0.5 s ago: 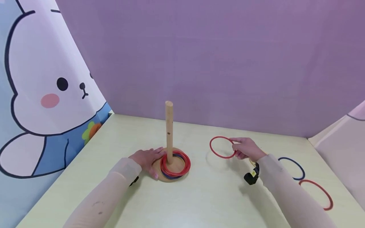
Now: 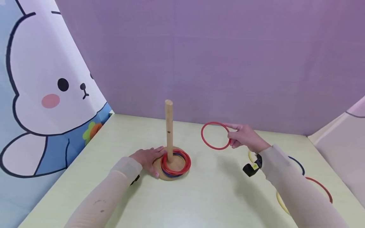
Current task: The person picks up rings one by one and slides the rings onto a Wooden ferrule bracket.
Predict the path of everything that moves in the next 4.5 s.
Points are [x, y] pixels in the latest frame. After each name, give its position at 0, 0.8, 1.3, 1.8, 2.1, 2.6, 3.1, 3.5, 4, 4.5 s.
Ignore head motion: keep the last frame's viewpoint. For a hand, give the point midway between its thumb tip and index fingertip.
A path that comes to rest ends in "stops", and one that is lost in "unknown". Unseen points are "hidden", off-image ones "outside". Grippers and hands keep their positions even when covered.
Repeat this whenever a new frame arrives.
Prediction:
red plastic ring: [216, 136] [196, 102] [188, 95] [178, 95] [170, 103] [169, 113] [171, 116] [169, 120] [168, 125] [168, 137]
right hand: [224, 131] [208, 98] [201, 91] [191, 91] [184, 98] [181, 108] [183, 112] [181, 115] [178, 120] [178, 133]

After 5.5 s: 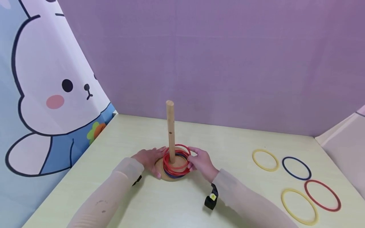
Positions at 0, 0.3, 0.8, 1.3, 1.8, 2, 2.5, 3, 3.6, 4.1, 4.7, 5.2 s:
yellow plastic ring: [299, 206] [299, 206] [299, 206] [299, 206] [299, 206] [299, 206] [299, 206] [299, 206] [295, 201] [292, 201] [264, 193] [244, 180]
right hand: [186, 153] [187, 156] [187, 157] [210, 160] [253, 167] [268, 173] [287, 187] [287, 191] [287, 193] [287, 194] [271, 193] [257, 180]

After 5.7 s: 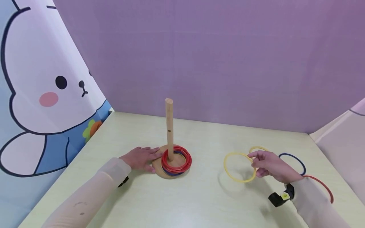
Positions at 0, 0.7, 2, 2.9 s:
yellow plastic ring: [240, 167] [237, 154] [224, 124] [192, 109]
right hand: [248, 163] [246, 148] [237, 116] [207, 103]

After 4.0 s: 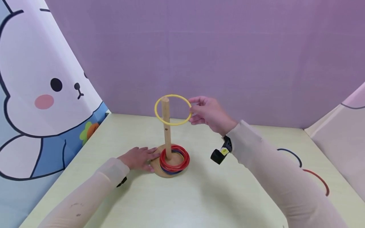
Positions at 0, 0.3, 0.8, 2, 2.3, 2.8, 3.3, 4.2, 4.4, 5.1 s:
yellow plastic ring: [173, 110] [174, 116] [175, 131] [174, 152] [175, 156] stops
right hand: [186, 106] [186, 112] [187, 127] [185, 148] [186, 152] [185, 154] [192, 153] [242, 156] [254, 156] [268, 156]

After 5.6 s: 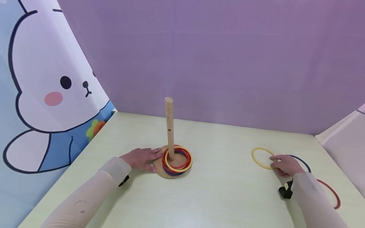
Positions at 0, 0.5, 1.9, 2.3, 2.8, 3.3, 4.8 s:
yellow plastic ring: [264, 158] [263, 163] [253, 150] [236, 143] [222, 134] [214, 117] [177, 100]
right hand: [271, 163] [271, 165] [262, 151] [245, 143] [230, 133] [224, 115] [194, 99]

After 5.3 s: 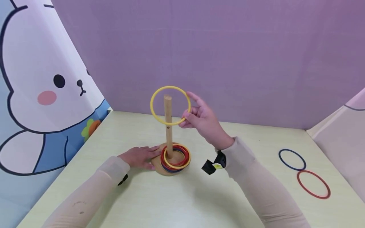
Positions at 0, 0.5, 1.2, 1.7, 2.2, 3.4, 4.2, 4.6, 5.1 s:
yellow plastic ring: [171, 106] [169, 107] [169, 115] [170, 125] [172, 135] [176, 152] stops
right hand: [184, 103] [183, 105] [182, 112] [182, 121] [182, 131] [185, 150] [189, 152] [221, 157] [269, 163]

